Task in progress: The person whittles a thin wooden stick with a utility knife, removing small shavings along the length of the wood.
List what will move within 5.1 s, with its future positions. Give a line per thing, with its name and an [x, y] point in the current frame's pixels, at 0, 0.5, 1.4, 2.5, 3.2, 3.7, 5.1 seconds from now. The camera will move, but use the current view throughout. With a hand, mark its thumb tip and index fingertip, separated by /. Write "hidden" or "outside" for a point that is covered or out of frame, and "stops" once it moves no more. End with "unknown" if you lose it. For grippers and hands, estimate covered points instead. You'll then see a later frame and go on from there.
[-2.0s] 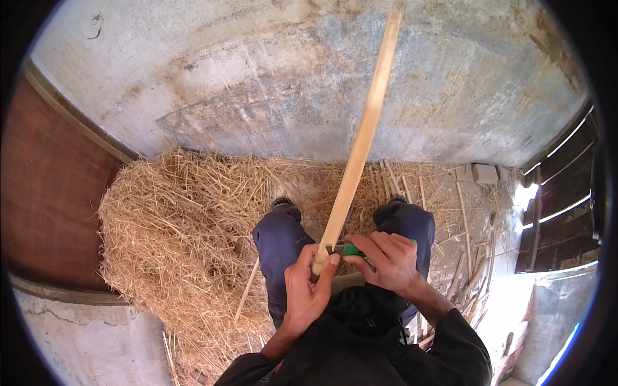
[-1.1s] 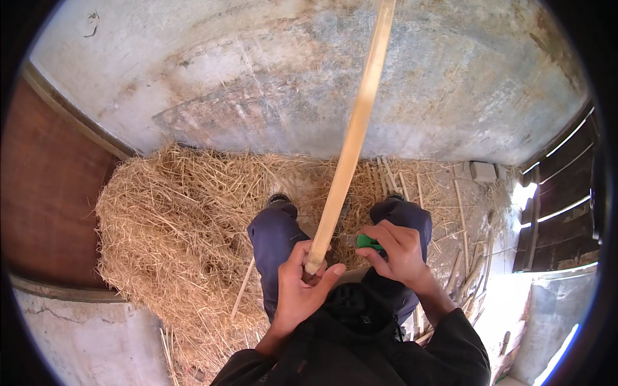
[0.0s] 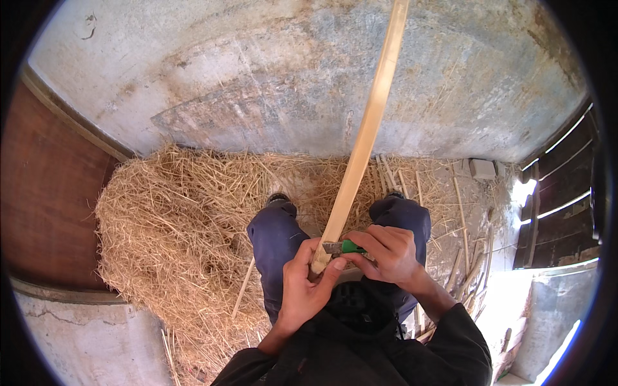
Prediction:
long flat wooden stick: [367, 137] [370, 136] [371, 153] [379, 155] [359, 198] [352, 170] [356, 144]
green utility knife: [359, 247] [362, 246] [378, 218] [377, 226] [445, 139] [394, 153] [371, 191]
left hand: [337, 260]/[331, 243] [335, 257]/[335, 250] [330, 268]/[329, 266] [333, 255]/[334, 255] [310, 287]/[312, 288] [308, 270]/[309, 269] [337, 237]/[332, 229]
right hand: [346, 256]/[352, 238] [345, 254]/[356, 237] [362, 226]/[374, 209] [362, 232]/[373, 215] [436, 136]/[436, 137] [365, 161]/[359, 159] [358, 201]/[362, 184]

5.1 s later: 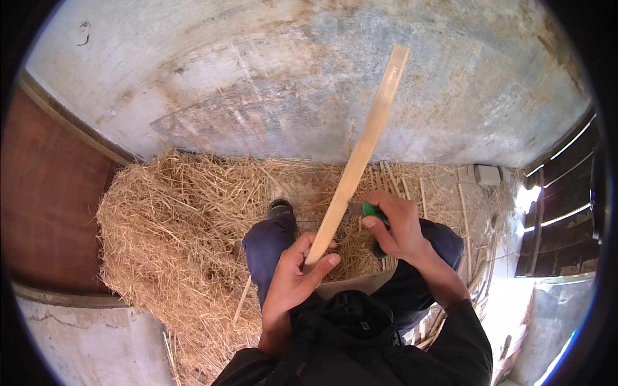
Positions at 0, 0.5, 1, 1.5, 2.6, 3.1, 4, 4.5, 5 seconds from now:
long flat wooden stick: [358, 159] [352, 150] [353, 150] [352, 152] [345, 192] [337, 213] [306, 216] [309, 237] [301, 256]
green utility knife: [373, 211] [352, 235] [352, 236] [352, 239] [363, 221] [382, 182] [365, 217] [370, 198] [370, 208]
left hand: [336, 256]/[331, 247] [334, 249]/[327, 236] [331, 246]/[329, 240] [328, 251]/[330, 242] [316, 282]/[316, 276] [310, 297]/[311, 289] [305, 245]/[307, 248] [305, 246]/[303, 243] [302, 262]/[302, 259]
right hand: [359, 221]/[364, 203] [336, 246]/[343, 227] [337, 246]/[343, 227] [337, 247]/[345, 230] [350, 227]/[360, 210] [369, 187]/[377, 175] [342, 229]/[342, 220] [349, 198]/[351, 178] [360, 217]/[359, 209]

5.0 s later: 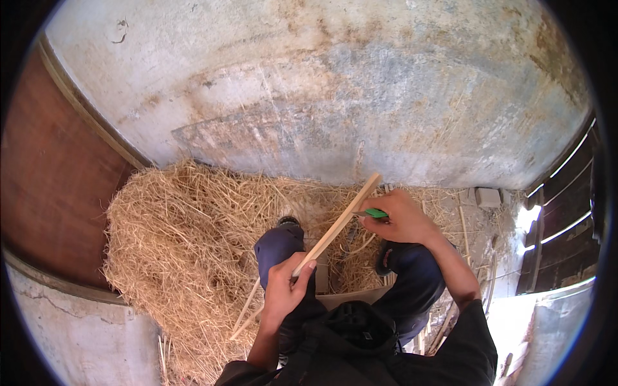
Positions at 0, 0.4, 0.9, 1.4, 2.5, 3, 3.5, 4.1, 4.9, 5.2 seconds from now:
long flat wooden stick: [311, 257] [302, 267] [232, 251] [251, 170] [327, 168] [390, 181] [406, 223] [375, 218] [381, 212] [384, 213]
green utility knife: [375, 213] [392, 223] [464, 167] [396, 148] [340, 184] [244, 233] [239, 239] [260, 208] [332, 213] [321, 195]
left hand: [312, 263]/[311, 261] [301, 271]/[301, 268] [231, 255]/[231, 259] [257, 169]/[265, 167] [352, 194]/[330, 158] [257, 245]/[247, 226] [256, 243]/[241, 250] [259, 216]/[252, 218] [341, 209]/[332, 228] [331, 197]/[328, 207]
right hand: [365, 221]/[364, 215] [386, 241]/[383, 243] [444, 158]/[439, 170] [386, 133]/[368, 141] [335, 162]/[325, 162] [372, 182]/[374, 174] [395, 228]/[400, 226] [352, 217]/[367, 221] [368, 210]/[372, 216] [372, 212]/[376, 213]

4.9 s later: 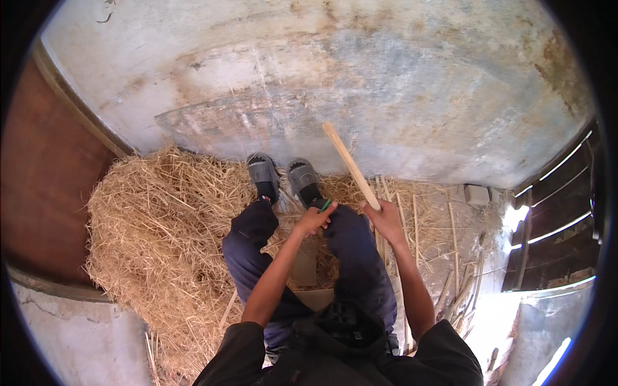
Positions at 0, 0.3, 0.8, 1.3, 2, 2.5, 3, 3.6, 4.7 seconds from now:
long flat wooden stick: [377, 207] [379, 209] [392, 204] [384, 253] [357, 285] [364, 262] [362, 263] [362, 263] [367, 275]
green utility knife: [323, 207] [312, 186] [310, 193] [283, 193] [254, 229] [299, 240] [316, 260] [319, 255] [253, 224]
left hand: [334, 203]/[323, 221] [322, 189]/[319, 199] [313, 197]/[307, 204] [302, 183]/[313, 179] [294, 224]/[297, 214] [295, 243]/[307, 242] [308, 251]/[322, 264] [324, 256]/[316, 255] [262, 226]/[257, 229]
right hand: [363, 205]/[367, 211] [368, 207]/[371, 208] [390, 202]/[387, 215] [387, 247]/[378, 260] [365, 297]/[356, 288] [366, 274]/[359, 258] [359, 273]/[354, 250] [356, 272]/[355, 248] [362, 280]/[364, 263]

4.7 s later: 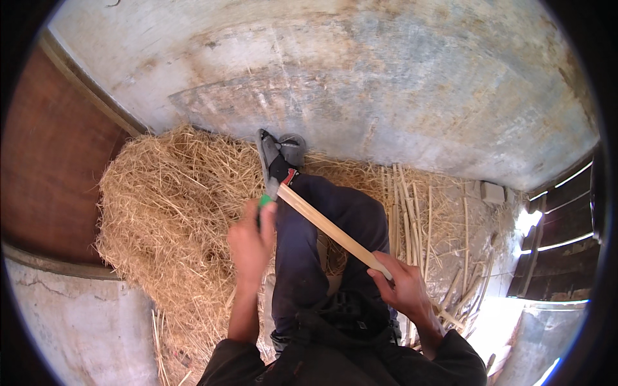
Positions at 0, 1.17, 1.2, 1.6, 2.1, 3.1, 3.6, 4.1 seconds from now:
long flat wooden stick: [377, 266] [367, 262] [367, 262] [367, 262] [369, 262] [373, 261] [372, 262] [383, 255]
green utility knife: [263, 207] [330, 250] [326, 247] [320, 246] [311, 232] [322, 234] [304, 209] [274, 207]
left hand: [272, 210]/[267, 212] [335, 253]/[326, 244] [331, 250]/[321, 241] [327, 250]/[317, 242] [316, 230]/[302, 223] [330, 240]/[319, 229] [305, 208]/[294, 204] [277, 210]/[281, 213]
right hand: [371, 271]/[375, 254] [368, 270]/[361, 254] [369, 270]/[362, 254] [370, 272]/[365, 256] [374, 275]/[368, 258] [378, 271]/[366, 263] [377, 270]/[367, 265] [387, 264]/[374, 251]

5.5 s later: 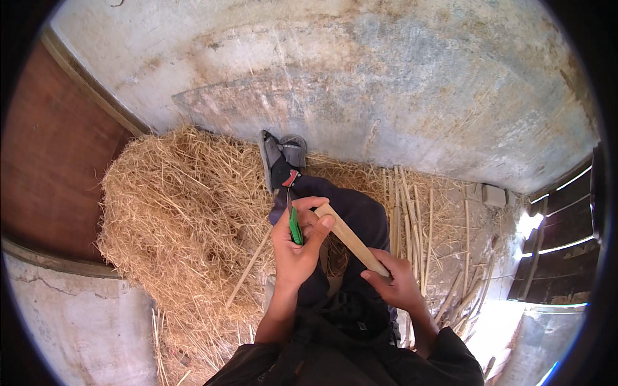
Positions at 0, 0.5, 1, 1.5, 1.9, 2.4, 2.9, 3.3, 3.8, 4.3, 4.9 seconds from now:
long flat wooden stick: [378, 267] [377, 269] [381, 265] [382, 266] [386, 280] [384, 268] [383, 271] [384, 270] [388, 266] [395, 266] [385, 269]
green utility knife: [295, 224] [323, 235] [339, 247] [341, 244] [249, 188] [341, 246] [347, 251] [346, 241] [351, 234] [310, 215] [357, 254]
left hand: [329, 218]/[322, 203] [333, 238]/[315, 214] [344, 254]/[339, 235] [343, 249]/[341, 230] [265, 195]/[259, 182] [348, 252]/[344, 235] [352, 258]/[348, 240] [349, 248]/[344, 230] [352, 241]/[348, 225] [319, 221]/[314, 210] [362, 262]/[356, 245]
right hand: [364, 273]/[364, 247] [368, 270]/[359, 259] [374, 269]/[367, 260] [377, 268]/[371, 260] [381, 280]/[375, 276] [377, 271]/[371, 264] [376, 276]/[368, 273] [378, 275]/[370, 272] [382, 270]/[373, 267] [390, 270]/[382, 268] [378, 274]/[370, 270]

